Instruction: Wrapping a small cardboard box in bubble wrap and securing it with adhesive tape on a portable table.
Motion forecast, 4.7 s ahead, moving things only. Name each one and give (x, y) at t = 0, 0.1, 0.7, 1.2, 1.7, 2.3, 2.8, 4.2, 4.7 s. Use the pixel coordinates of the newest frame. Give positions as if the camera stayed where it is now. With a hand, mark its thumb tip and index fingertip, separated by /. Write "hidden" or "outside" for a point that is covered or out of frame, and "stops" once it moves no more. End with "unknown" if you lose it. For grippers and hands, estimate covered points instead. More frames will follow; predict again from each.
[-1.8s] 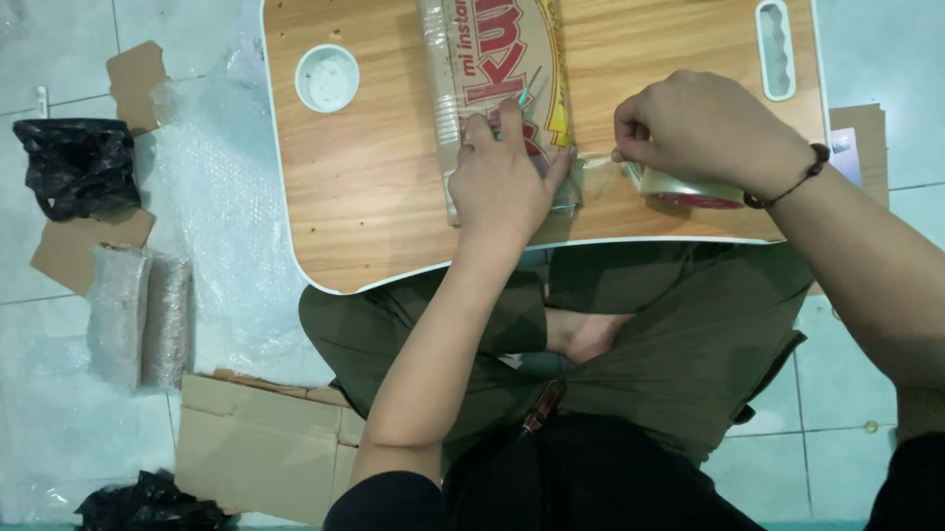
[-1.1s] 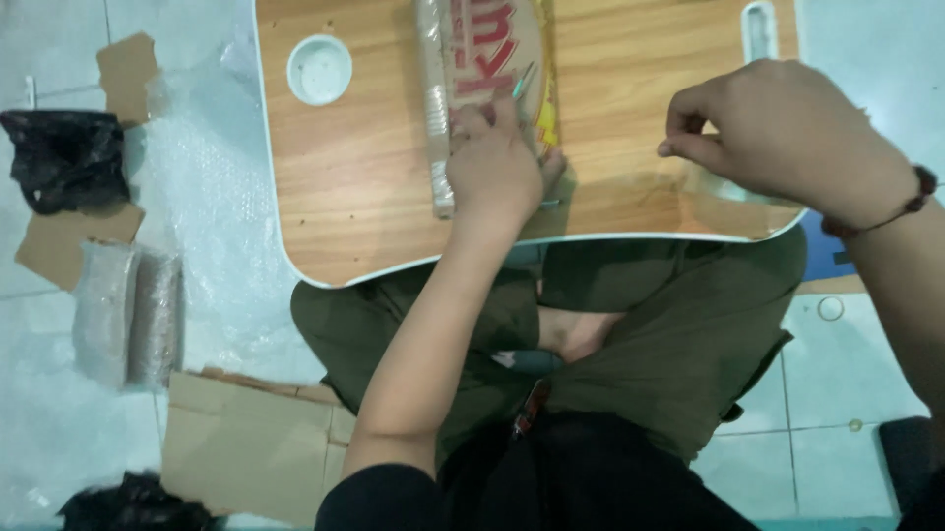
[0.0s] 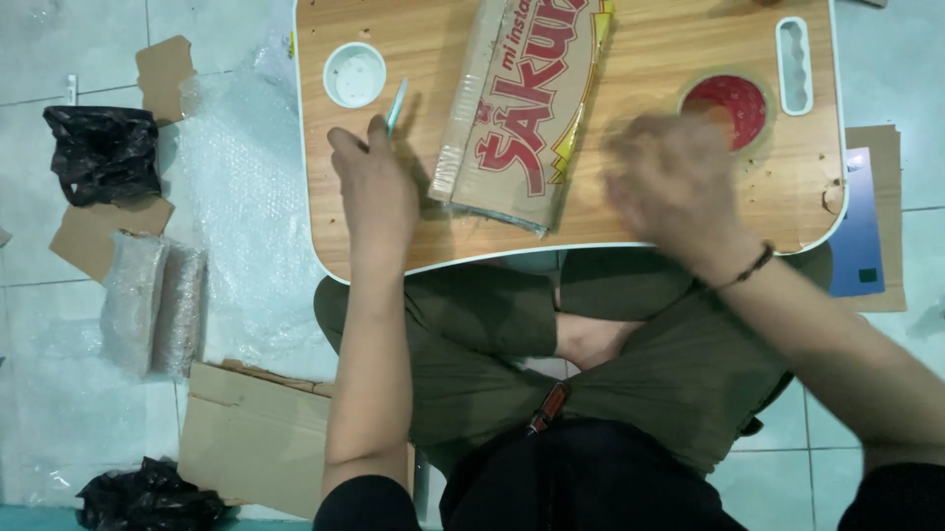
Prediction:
small Sakura cardboard box: (527, 91) (527, 91) (523, 84) (520, 84) (520, 84) (526, 83) (525, 88) (538, 134) (538, 133)
green utility knife: (387, 136) (379, 150) (385, 157) stops
left hand: (392, 166)/(380, 123) (384, 174)/(370, 130) (525, 216)/(475, 136) (518, 221)/(512, 217) (535, 212)/(528, 216) (529, 225)/(534, 212) (522, 257)/(537, 235) (416, 179)/(433, 175) (483, 179)/(436, 136)
right hand: (600, 171)/(614, 137) (551, 221)/(559, 165) (548, 217)/(537, 171) (541, 219)/(533, 174) (542, 218)/(531, 177) (525, 220)/(539, 177) (527, 213)/(541, 182) (504, 269)/(485, 253) (562, 141)/(588, 74)

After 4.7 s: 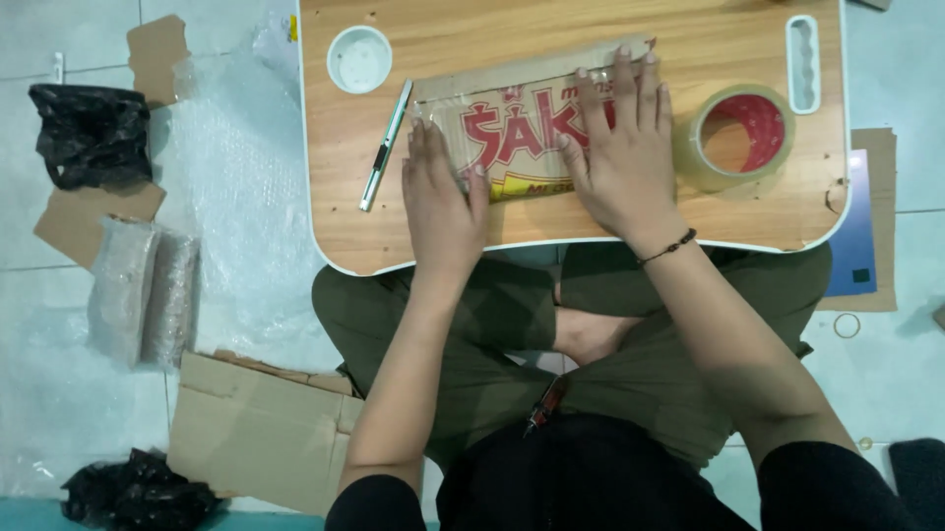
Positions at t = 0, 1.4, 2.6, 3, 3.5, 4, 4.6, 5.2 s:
small Sakura cardboard box: (534, 125) (523, 147) (542, 154) (549, 131) (567, 90) (561, 172) (565, 174) (565, 182)
clear tape roll with red core: (735, 137) (817, 109) (802, 107) stops
left hand: (479, 172)/(432, 129) (440, 162)/(405, 128) (461, 146)/(439, 112) (530, 120)/(494, 80) (463, 145)/(443, 58) (417, 173)/(421, 145) (435, 162)/(440, 166) (403, 146)/(404, 156)
right hand: (558, 133)/(583, 67) (755, 100)/(770, 71) (596, 235)/(641, 176) (566, 234)/(615, 165) (590, 195)/(687, 105) (651, 202)/(617, 194) (655, 221)/(630, 198) (658, 223)/(627, 203)

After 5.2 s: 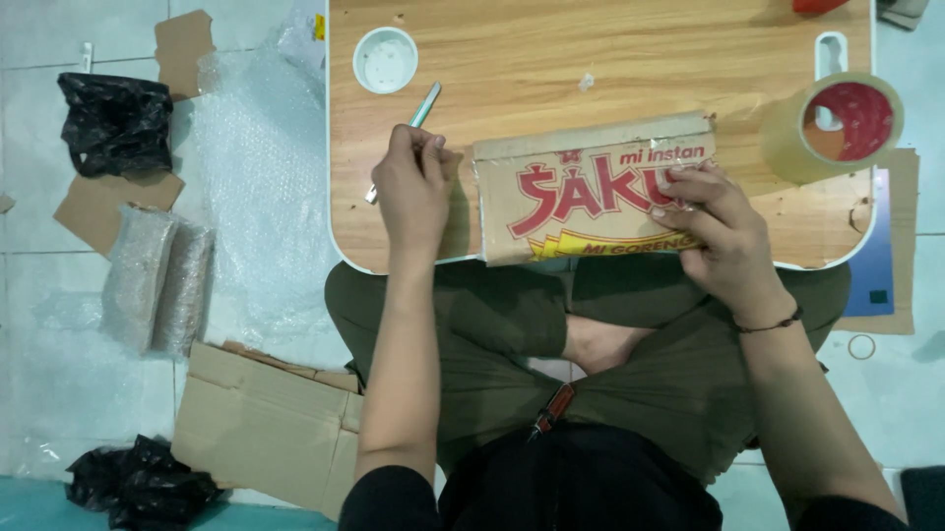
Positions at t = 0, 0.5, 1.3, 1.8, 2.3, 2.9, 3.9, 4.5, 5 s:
small Sakura cardboard box: (595, 189) (596, 186) (599, 191) (590, 172) (593, 179) (593, 179) (525, 244) (449, 305) (439, 232)
green utility knife: (411, 130) (411, 130) (413, 160) (390, 163) (617, 291) (791, 198) (804, 171) stops
left hand: (433, 141)/(434, 151) (266, 264)/(264, 248) (413, 188)/(397, 156) (394, 185)/(384, 175) (603, 330)/(596, 327) (476, 345)/(474, 332) (519, 366)/(486, 298) (402, 348)/(396, 298) (423, 335)/(419, 313)
right hand: (685, 236)/(656, 214) (636, 245)/(649, 216) (595, 256)/(599, 173) (578, 237)/(587, 162) (612, 318)/(597, 270) (799, 223)/(819, 219) (538, 331)/(551, 213) (502, 350)/(484, 320) (494, 299)/(478, 286)

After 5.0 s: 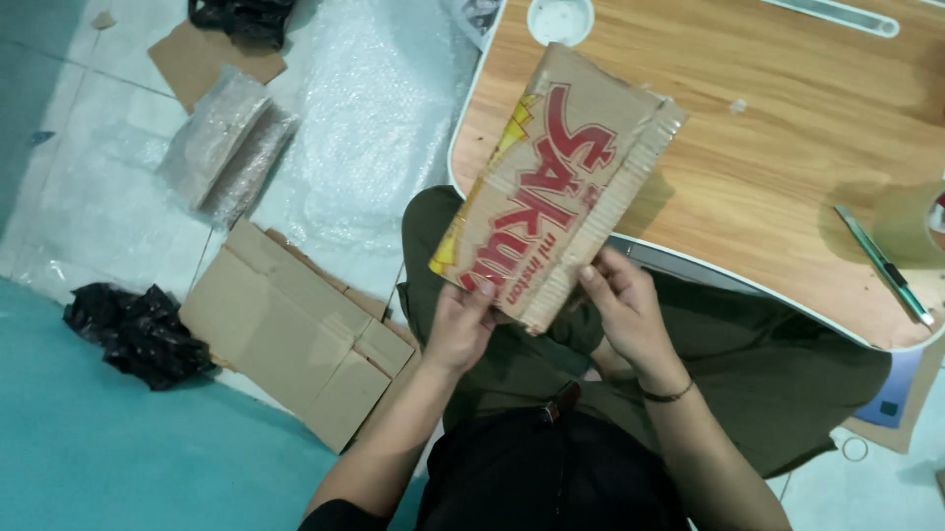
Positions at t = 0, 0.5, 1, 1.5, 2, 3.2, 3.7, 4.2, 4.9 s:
small Sakura cardboard box: (558, 187) (266, 130) (296, 151) (619, 159) (704, 131) (841, 125) (841, 125) (841, 125) outside
bubble wrap sheet: (369, 118) (369, 118) (369, 118) (369, 118) (350, 133) (626, 119) (703, 114) (663, 104) (650, 114)
left hand: (492, 282)/(491, 262) (206, 211)/(203, 197) (268, 233)/(247, 209) (559, 289)/(571, 268) (419, 192)/(381, 152) (716, 41)/outside (718, 249)/(736, 164) (620, 189)/(645, 143) (684, 224)/(718, 183)
right hand: (583, 269)/(568, 253) (561, 325)/(549, 308) (561, 319)/(556, 297) (675, 214)/(678, 190) (770, 151)/(774, 155) (834, 218)/(853, 177) (836, 233)/(884, 172) (820, 194)/(870, 156) outside

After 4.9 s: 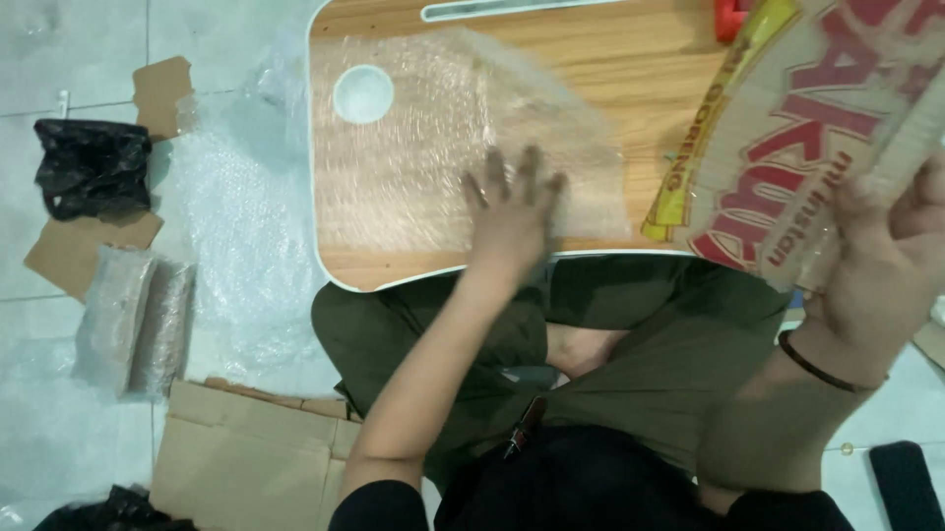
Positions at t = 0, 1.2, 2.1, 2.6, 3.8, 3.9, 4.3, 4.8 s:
small Sakura cardboard box: (805, 125) (517, 133) (495, 153) (521, 158) stops
bubble wrap sheet: (465, 148) (471, 163) (488, 165) (461, 172) (507, 138) (515, 148) (527, 149) (527, 159)
left hand: (545, 220)/(555, 175) (540, 240)/(507, 174) (486, 197)/(430, 152) (518, 201)/(463, 156) (540, 189)/(550, 168) (568, 196)/(576, 170) (573, 210)/(590, 142) (598, 225)/(598, 226)
right hand: (855, 180)/(898, 128) (607, 131)/(640, 75) (627, 149)/(632, 104) (601, 179)/(601, 113) (544, 186)/(541, 140) (541, 178)/(541, 131) (565, 175)/(578, 148) (580, 174)/(591, 158)

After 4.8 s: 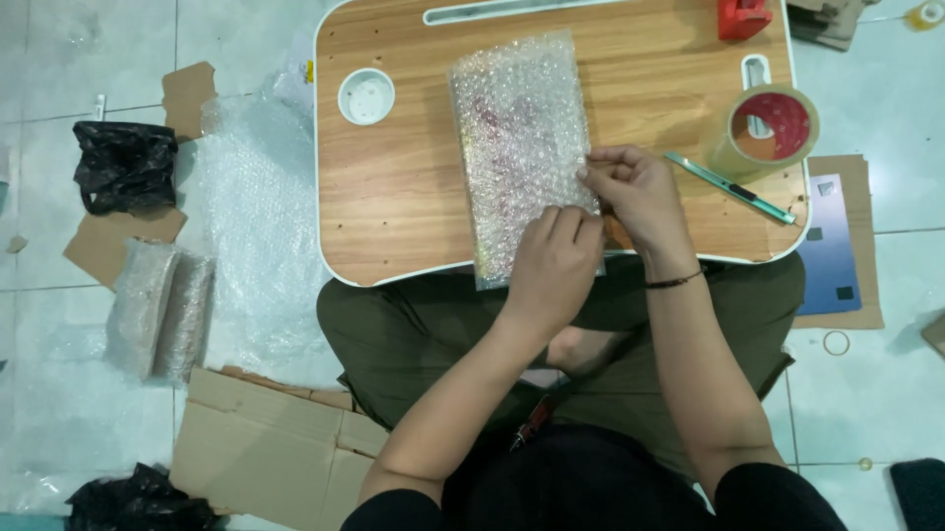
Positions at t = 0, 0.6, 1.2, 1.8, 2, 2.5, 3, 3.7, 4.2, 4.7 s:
small Sakura cardboard box: (524, 158) (523, 164) (523, 153) (525, 146) (535, 139) (539, 138) (528, 142) stops
clear tape roll with red core: (762, 133) (762, 133) (762, 133) (762, 133) (762, 133) (762, 133) (762, 133) (762, 133) (759, 116) (668, 184)
bubble wrap sheet: (526, 158) (523, 162) (521, 155) (522, 150) (533, 142) (537, 140) (486, 151) (465, 153) stops
left hand: (595, 224)/(595, 224) (596, 239)/(588, 238) (545, 270)/(551, 256) (515, 265)/(514, 219) (522, 255)/(531, 213) (546, 246)/(535, 193) (446, 222)/(430, 237) (450, 271)/(426, 255) (513, 303)/(512, 290) (610, 329)/(553, 265)
right hand: (581, 173)/(593, 156) (611, 163)/(590, 163) (613, 161)/(590, 157) (575, 189)/(597, 176) (580, 187)/(599, 165) (590, 177)/(600, 167) (580, 180)/(581, 150) (640, 194)/(646, 172) (718, 141)/(752, 82) (705, 203)/(723, 157)

